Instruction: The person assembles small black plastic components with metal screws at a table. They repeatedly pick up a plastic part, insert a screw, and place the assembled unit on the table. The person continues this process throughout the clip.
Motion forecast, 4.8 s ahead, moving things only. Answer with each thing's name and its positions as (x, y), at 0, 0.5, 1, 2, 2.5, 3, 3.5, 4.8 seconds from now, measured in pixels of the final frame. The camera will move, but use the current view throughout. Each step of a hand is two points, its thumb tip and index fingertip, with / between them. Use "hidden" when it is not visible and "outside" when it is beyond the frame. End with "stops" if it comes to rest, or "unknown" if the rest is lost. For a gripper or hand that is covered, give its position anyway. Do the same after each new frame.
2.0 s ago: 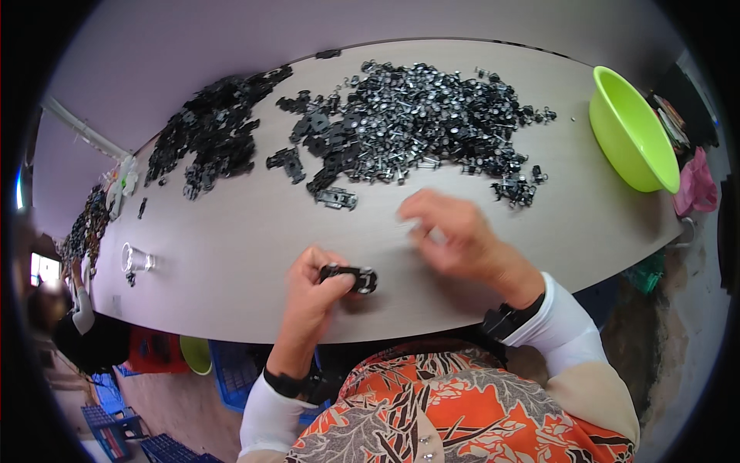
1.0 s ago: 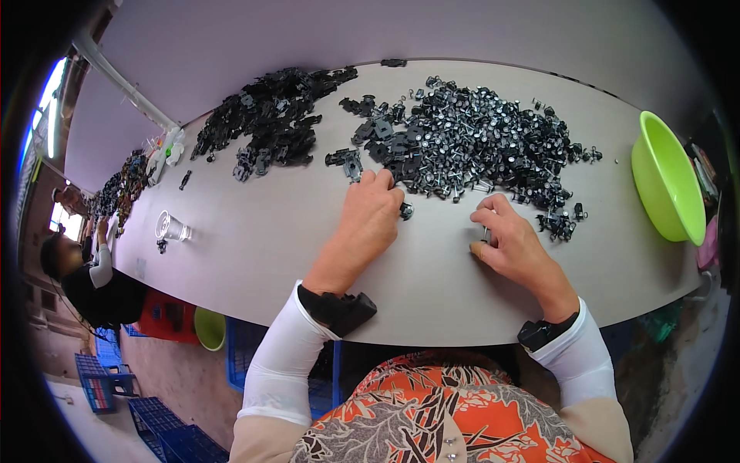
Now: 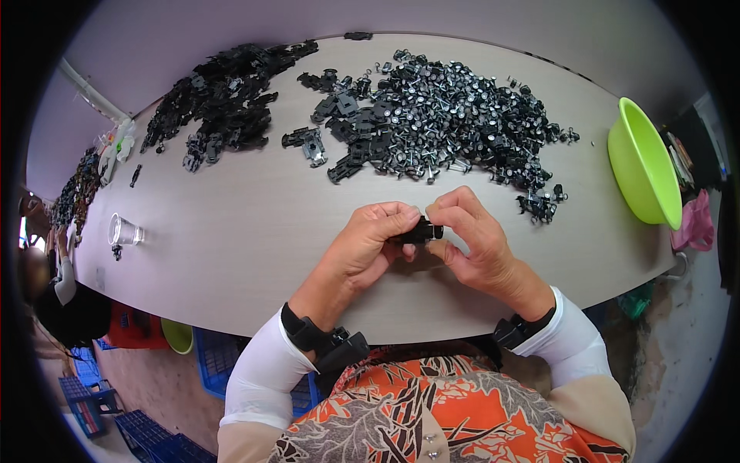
black toy car chassis: (417, 233) (419, 241) (416, 234) (455, 269) (455, 269) (455, 269) (455, 269) (432, 225)
small wheeled motor unit: hidden hidden (519, 200) (450, 214) hidden hidden hidden hidden
small wheeled motor unit: hidden hidden hidden hidden hidden (545, 195) (547, 193) (491, 220)
left hand: (414, 209)/(418, 220) (413, 216)/(413, 225) (413, 210)/(413, 219) (442, 218)/(443, 210) (167, 251)/(164, 248) (204, 244)/(204, 235) (425, 238)/(425, 212) (425, 223)/(430, 217)
right hand: (439, 240)/(430, 219) (419, 256)/(426, 241) (515, 208)/(512, 198) (475, 219)/(470, 206) (548, 183)/(547, 183) (543, 196)/(546, 183) (549, 183)/(547, 177) (499, 218)/(498, 208)

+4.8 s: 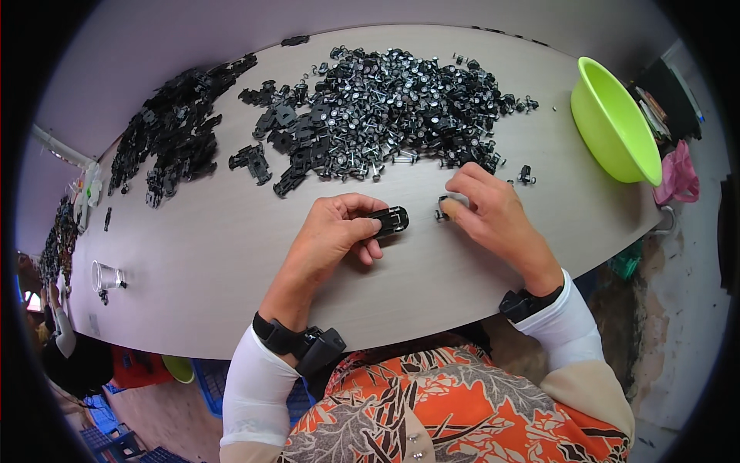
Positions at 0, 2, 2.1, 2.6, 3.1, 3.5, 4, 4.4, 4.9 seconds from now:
black toy car chassis: (385, 222) (245, 357) (229, 373) hidden hidden hidden hidden hidden hidden
black toy car chassis: (289, 181) (289, 181) (289, 181) (289, 181) (314, 166) (333, 215) (355, 232) stops
small wheeled motor unit: (449, 207) (259, 353) (239, 369) hidden hidden hidden hidden hidden hidden
left hand: (378, 221)/(384, 214) (244, 360)/(227, 362) (233, 376)/(222, 379) (279, 180)/(270, 179) (302, 174)/(301, 171) (333, 199)/(346, 189) (361, 235)/(369, 210) (365, 229)/(365, 215) (357, 200)/(364, 202)
right hand: (457, 203)/(454, 194) (485, 172)/(490, 172) (479, 176)/(485, 174) (433, 201)/(425, 198) (386, 171)/(372, 165) (416, 199)/(407, 195) (411, 194)/(401, 183) (416, 210)/(412, 200) (401, 223)/(384, 213)

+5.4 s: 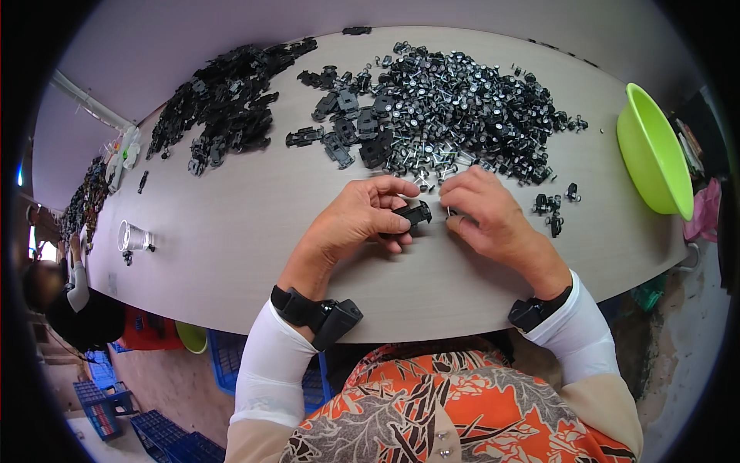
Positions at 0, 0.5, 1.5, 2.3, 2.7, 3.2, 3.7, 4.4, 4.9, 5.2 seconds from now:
black toy car chassis: (408, 216) (403, 198) (426, 228) (430, 228) (435, 230) (435, 223) (434, 237) (378, 284) hidden hidden
metal axle with wheels: (447, 212) (446, 212) (440, 229) (441, 228) hidden hidden hidden hidden hidden hidden
small wheeled motor unit: hidden hidden hidden hidden (447, 223) (439, 216) (435, 233) (391, 286) hidden hidden
small wheeled motor unit: hidden hidden hidden hidden hidden hidden hidden (550, 205) (523, 197) (495, 202)
left hand: (408, 225)/(414, 198) (403, 190)/(396, 180) (424, 208)/(430, 215) (427, 202)/(434, 209) (426, 207)/(445, 210) (423, 204)/(436, 215) (428, 220)/(429, 236) (368, 283)/(345, 276) (257, 363)/(250, 367) (273, 280)/(269, 282)
right hand: (453, 221)/(446, 205) (450, 225)/(446, 197) (445, 241)/(453, 243) (483, 167)/(487, 165) (467, 231)/(460, 224) (455, 228)/(449, 221) (442, 248)/(441, 239) (475, 247)/(459, 233) (527, 199)/(521, 194) (489, 202)/(489, 198)

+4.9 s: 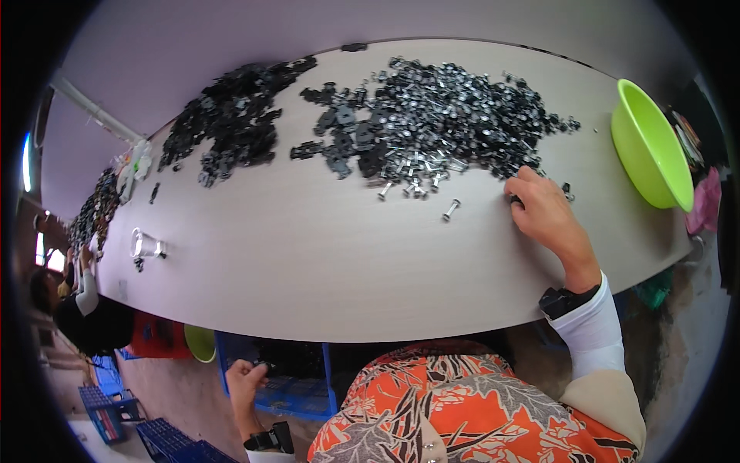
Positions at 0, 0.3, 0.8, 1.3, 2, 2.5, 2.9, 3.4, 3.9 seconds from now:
black toy car chassis: (336, 162) (336, 162) (332, 158) (408, 215) (429, 232) (432, 232) (436, 227) (433, 225) hidden
metal axle with wheels: (451, 211) (451, 211) (446, 213) (455, 211) (441, 226) (440, 231) hidden hidden hidden
small wheeled motor unit: (515, 198) (486, 204) (483, 183) (483, 183) (483, 183) (490, 189) (452, 216) (436, 222) hidden
left hand: (264, 368)/(257, 372) (278, 283)/(274, 285) (332, 171)/(320, 169) (417, 216)/(417, 209) (428, 212)/(433, 221) (432, 219)/(433, 226) (411, 187)/(440, 215) (423, 210)/(431, 225) (431, 241)/(411, 239)
right hand: (519, 200)/(514, 196) (482, 205)/(481, 201) (445, 224)/(450, 211) (458, 225)/(456, 205) (451, 246)/(449, 227) (479, 197)/(479, 180) (460, 219)/(454, 207) (453, 234)/(449, 233) (427, 259)/(416, 239)

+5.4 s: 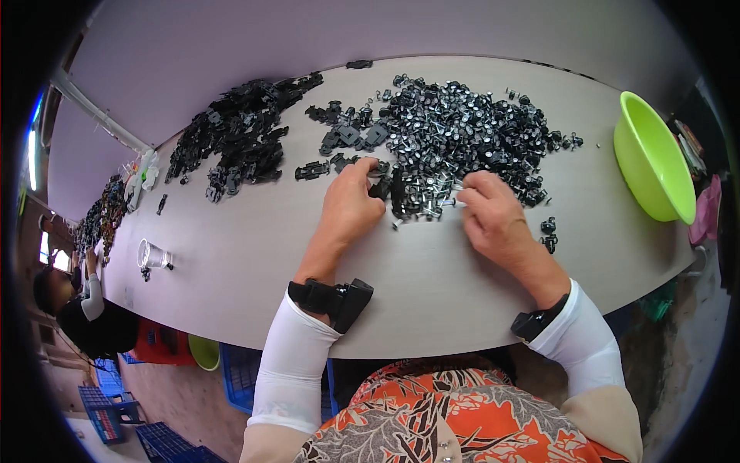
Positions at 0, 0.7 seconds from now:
black toy car chassis: (377, 185) (391, 193)
left hand: (374, 202)/(374, 174) (394, 204)/(392, 187)
right hand: (470, 209)/(464, 200) (448, 294)/(462, 280)

